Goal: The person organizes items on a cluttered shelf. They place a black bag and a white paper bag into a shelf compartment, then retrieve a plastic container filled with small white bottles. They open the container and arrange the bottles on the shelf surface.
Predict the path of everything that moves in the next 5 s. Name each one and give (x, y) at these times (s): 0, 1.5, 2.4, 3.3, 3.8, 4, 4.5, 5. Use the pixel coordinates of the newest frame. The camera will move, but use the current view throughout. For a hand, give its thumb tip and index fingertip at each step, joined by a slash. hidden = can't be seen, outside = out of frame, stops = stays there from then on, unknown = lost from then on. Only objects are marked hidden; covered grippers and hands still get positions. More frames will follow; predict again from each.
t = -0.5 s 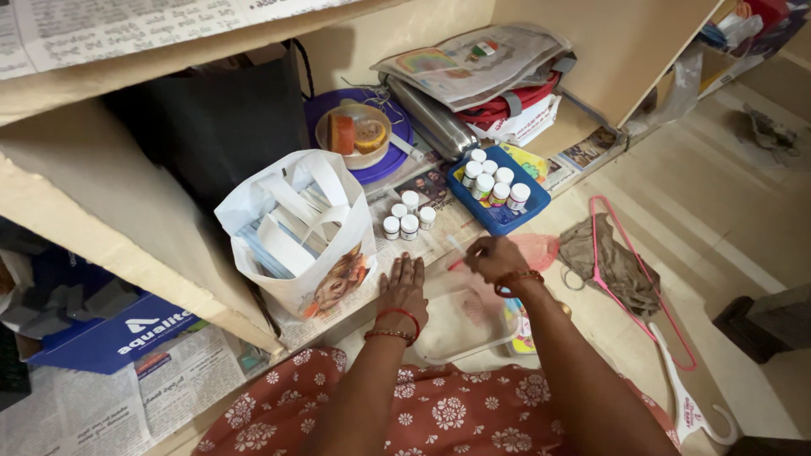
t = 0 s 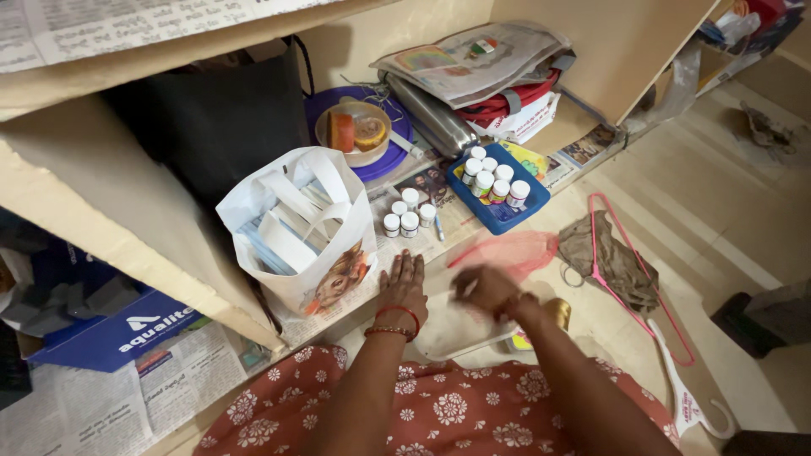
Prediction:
clear plastic container with blue clips: (459, 324) (462, 330) (471, 296) stops
brown cloth rag: (608, 261) (608, 261) (608, 261) (606, 266) (658, 220) (738, 226) (457, 312) (453, 314)
pink plastic bag: (509, 253) (509, 253) (509, 253) (509, 253) (509, 253) (509, 253) (509, 253) (527, 241)
gold thread spool: (558, 313) (558, 313) (563, 316) (609, 325) stops
small box with yellow label: (521, 337) (521, 337) (522, 324) (554, 314) stops
left hand: (423, 298)/(417, 256) (407, 345)/(406, 298) (444, 339)/(432, 298) (436, 320)/(427, 290) (444, 321)/(436, 291) (448, 324)/(440, 291) (452, 316)/(442, 310) (444, 313)/(437, 313)
right hand: (456, 301)/(455, 287) (461, 359)/(447, 350) (514, 336)/(523, 303) (543, 267)/(555, 266) (664, 214)/(691, 207) (702, 223)/(756, 204) (478, 276)/(468, 264) (526, 257)/(537, 240)

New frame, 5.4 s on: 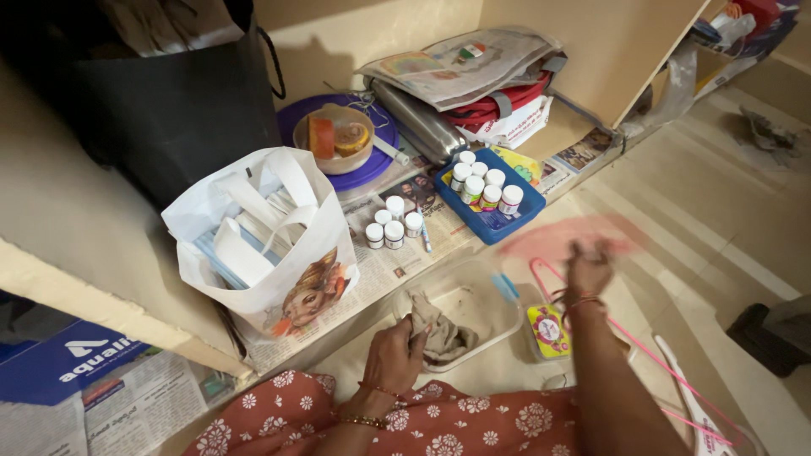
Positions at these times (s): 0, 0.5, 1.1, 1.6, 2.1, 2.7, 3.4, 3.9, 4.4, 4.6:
clear plastic container with blue clips: (459, 314) (459, 314) (450, 318) (459, 313) (470, 335) (472, 334) (469, 338) (477, 336) (469, 327) (477, 331)
brown cloth rag: (438, 332) (410, 311) (467, 306) (434, 329) (465, 324) (444, 336) (438, 339) (452, 295) (432, 338) (438, 342)
pink plastic bag: (573, 238) (721, 265) stops
left hand: (427, 331)/(418, 331) (404, 304)/(406, 298) (421, 338)/(424, 320) (429, 340)/(390, 292) (426, 333)/(406, 302) (431, 322)/(415, 287) (428, 323)/(416, 287) (432, 325)/(421, 286) (426, 319)/(413, 283) (424, 318)/(412, 285)
right hand: (570, 243)/(596, 241) (446, 338)/(444, 303) (461, 301)/(481, 270) (435, 353)/(431, 320) (452, 325)/(466, 305) (432, 345)/(437, 319) (431, 346)/(433, 326) (435, 324)/(435, 291) (420, 342)/(414, 318) (438, 348)/(436, 336)

